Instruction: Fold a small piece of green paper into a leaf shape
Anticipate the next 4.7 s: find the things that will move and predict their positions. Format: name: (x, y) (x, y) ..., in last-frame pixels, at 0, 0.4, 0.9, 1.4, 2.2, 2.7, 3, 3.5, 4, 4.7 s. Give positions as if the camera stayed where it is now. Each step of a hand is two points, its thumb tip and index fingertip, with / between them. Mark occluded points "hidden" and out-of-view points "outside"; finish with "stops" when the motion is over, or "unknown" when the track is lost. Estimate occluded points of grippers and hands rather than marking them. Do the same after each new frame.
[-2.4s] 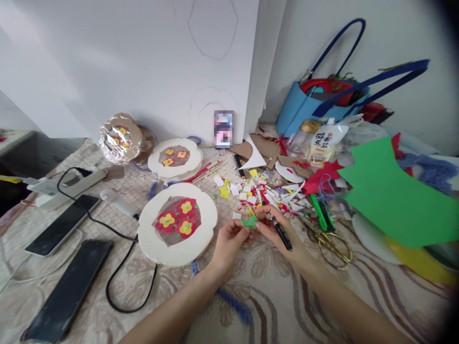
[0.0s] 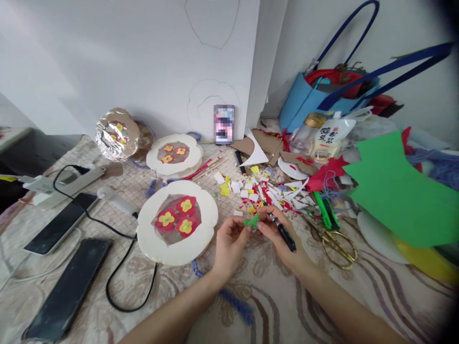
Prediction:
black marker pen: (284, 233) (283, 234) (283, 234) (284, 233) (284, 234) (283, 235) (284, 236) (294, 238) (281, 240) (289, 234)
right hand: (259, 223)/(260, 215) (257, 223)/(259, 216) (258, 222)/(259, 216) (259, 221)/(261, 216) (258, 221)/(260, 216) (258, 223)/(260, 217) (259, 223)/(260, 217) (275, 214)/(273, 210) (259, 226)/(261, 220) (266, 217)/(266, 213)

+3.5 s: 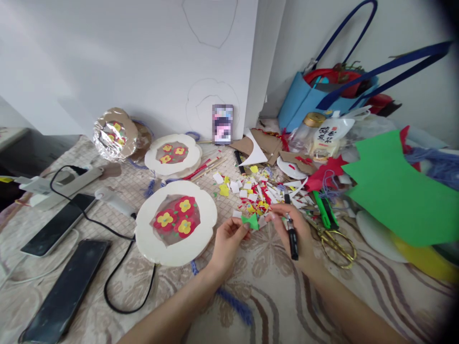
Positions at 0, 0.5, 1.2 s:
black marker pen: (293, 238) (281, 240) (288, 234)
right hand: (273, 214)/(272, 210) (258, 226)/(260, 220) (265, 217)/(265, 213)

